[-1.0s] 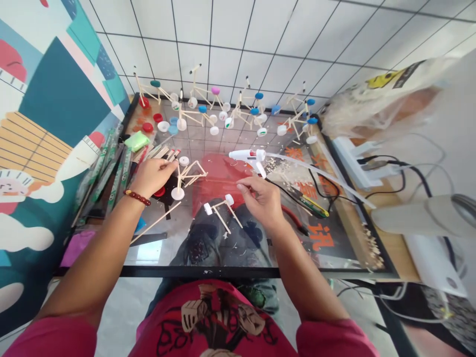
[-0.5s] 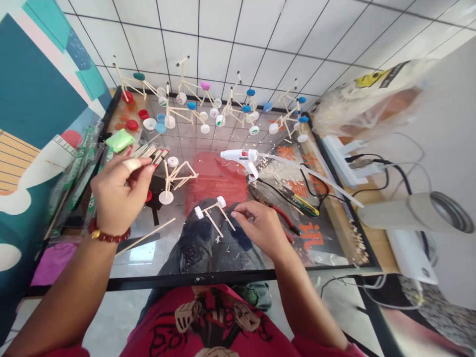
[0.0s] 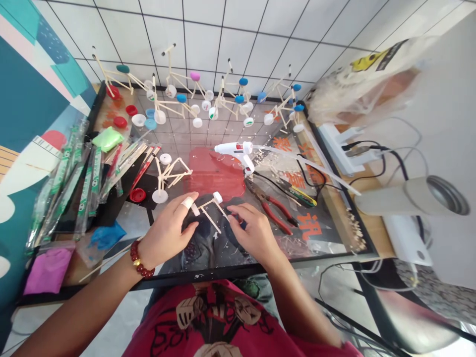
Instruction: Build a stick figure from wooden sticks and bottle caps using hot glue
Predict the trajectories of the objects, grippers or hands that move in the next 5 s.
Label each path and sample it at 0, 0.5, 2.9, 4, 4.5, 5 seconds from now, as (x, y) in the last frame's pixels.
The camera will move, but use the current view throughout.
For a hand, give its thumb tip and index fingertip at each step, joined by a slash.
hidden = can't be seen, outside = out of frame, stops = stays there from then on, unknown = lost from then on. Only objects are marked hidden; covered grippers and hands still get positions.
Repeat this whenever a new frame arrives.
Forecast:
left hand: (193, 217)/(201, 193) (195, 216)/(203, 203) (175, 269)/(181, 270) (177, 249)/(179, 255) (141, 225)/(144, 217) (197, 246)/(204, 238)
right hand: (233, 216)/(225, 211) (235, 222)/(222, 219) (240, 250)/(230, 242) (276, 250)/(275, 251) (240, 225)/(232, 214) (204, 239)/(198, 226)

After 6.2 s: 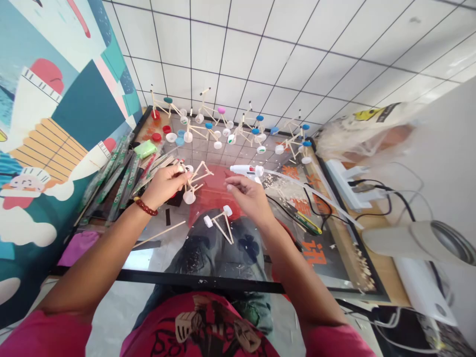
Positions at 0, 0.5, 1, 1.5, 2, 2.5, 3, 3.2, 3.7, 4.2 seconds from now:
branched stick frame with one white cap: (196, 179) (204, 184) (203, 184) (203, 185) (201, 183) (202, 182) (206, 182) (205, 182) (206, 182) (200, 180)
left hand: (193, 176)/(188, 182) (201, 194)/(200, 175) (198, 202)/(199, 181) (198, 204)/(201, 181) (198, 199)/(199, 178) (201, 200)/(201, 177) (205, 201)/(204, 176) (206, 201)/(204, 178) (205, 201)/(204, 176) (201, 196)/(199, 174)
right hand: (227, 186)/(223, 183) (219, 181)/(216, 181) (218, 180)/(216, 177) (218, 181)/(217, 179) (226, 179)/(223, 175) (219, 187)/(213, 185) (223, 183)/(217, 182) (222, 184)/(218, 184) (221, 184)/(218, 186) (221, 184)/(216, 182)

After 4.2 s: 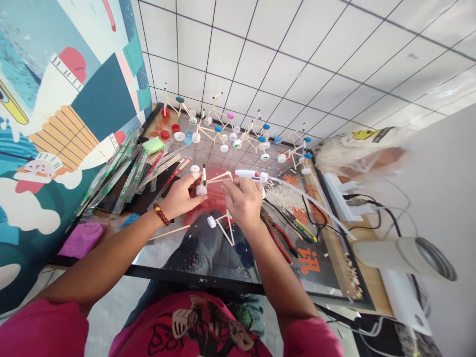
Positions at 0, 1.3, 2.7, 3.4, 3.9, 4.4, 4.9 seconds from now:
V-shaped stick frame with two white caps: (224, 226) (225, 225) (224, 225) (223, 225) (223, 226) (224, 226) (225, 215)
right hand: (228, 186)/(223, 184) (233, 230)/(231, 235) (232, 231)/(233, 231) (234, 229)/(231, 227) (233, 229)/(229, 229) (245, 221)/(224, 211) (237, 230)/(236, 215)

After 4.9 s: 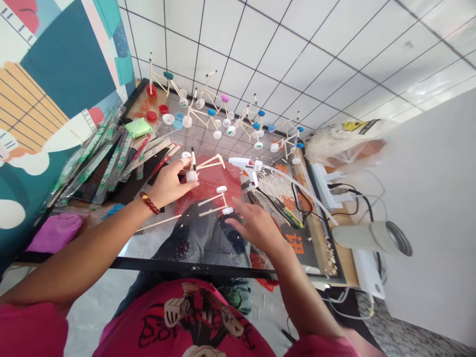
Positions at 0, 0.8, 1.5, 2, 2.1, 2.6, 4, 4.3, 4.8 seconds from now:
branched stick frame with one white cap: (200, 166) (198, 165) (196, 162) (194, 164) (191, 161) (191, 160) (199, 154) stops
left hand: (199, 183)/(196, 161) (197, 181)/(196, 160) (194, 179)/(194, 159) (189, 177)/(189, 157) (188, 175)/(186, 156) (186, 172)/(181, 150) (206, 197)/(209, 194) stops
right hand: (229, 218)/(229, 203) (209, 203)/(211, 202) (203, 198)/(208, 189) (218, 190)/(216, 184) (223, 192)/(221, 185) (216, 212)/(230, 181) (230, 212)/(233, 182) stops

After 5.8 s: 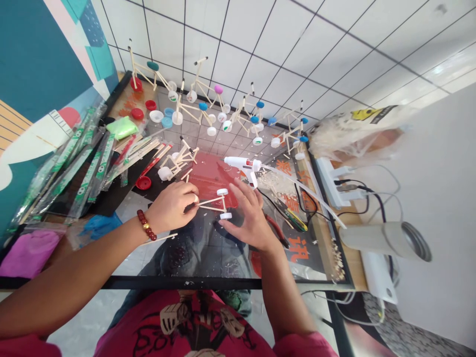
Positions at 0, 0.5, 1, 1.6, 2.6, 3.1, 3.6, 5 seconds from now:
V-shaped stick frame with two white caps: (216, 204) (215, 204) (214, 202) (210, 201) (213, 203) (217, 202) (226, 203) (224, 207)
branched stick frame with one white cap: (181, 161) (181, 161) (181, 161) (181, 161) (181, 161) (185, 157) (201, 190) (201, 199)
left hand: (197, 203)/(196, 207) (197, 203)/(195, 207) (199, 205)/(198, 205) (198, 204)/(196, 207) (192, 179)/(194, 164) (187, 161)/(182, 142) (196, 185)/(195, 185) (196, 194)/(196, 197)
right hand: (224, 219)/(226, 190) (227, 217)/(224, 213) (221, 217)/(221, 198) (213, 211)/(209, 207) (211, 205)/(206, 205) (215, 203)/(211, 203) (222, 202)/(219, 202) (222, 208)/(223, 207)

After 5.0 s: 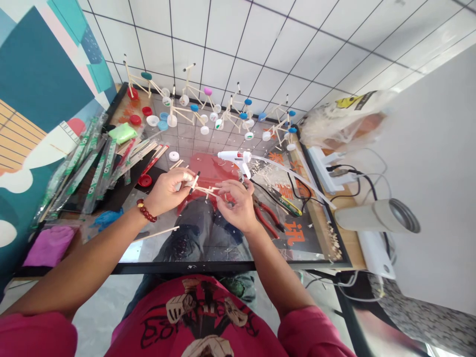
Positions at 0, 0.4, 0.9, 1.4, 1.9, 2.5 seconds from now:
right hand: (217, 197)/(219, 197) (213, 196)/(214, 196) (214, 197)/(214, 198) (215, 198)/(215, 200) (216, 196)/(215, 198) (215, 195)/(212, 188)

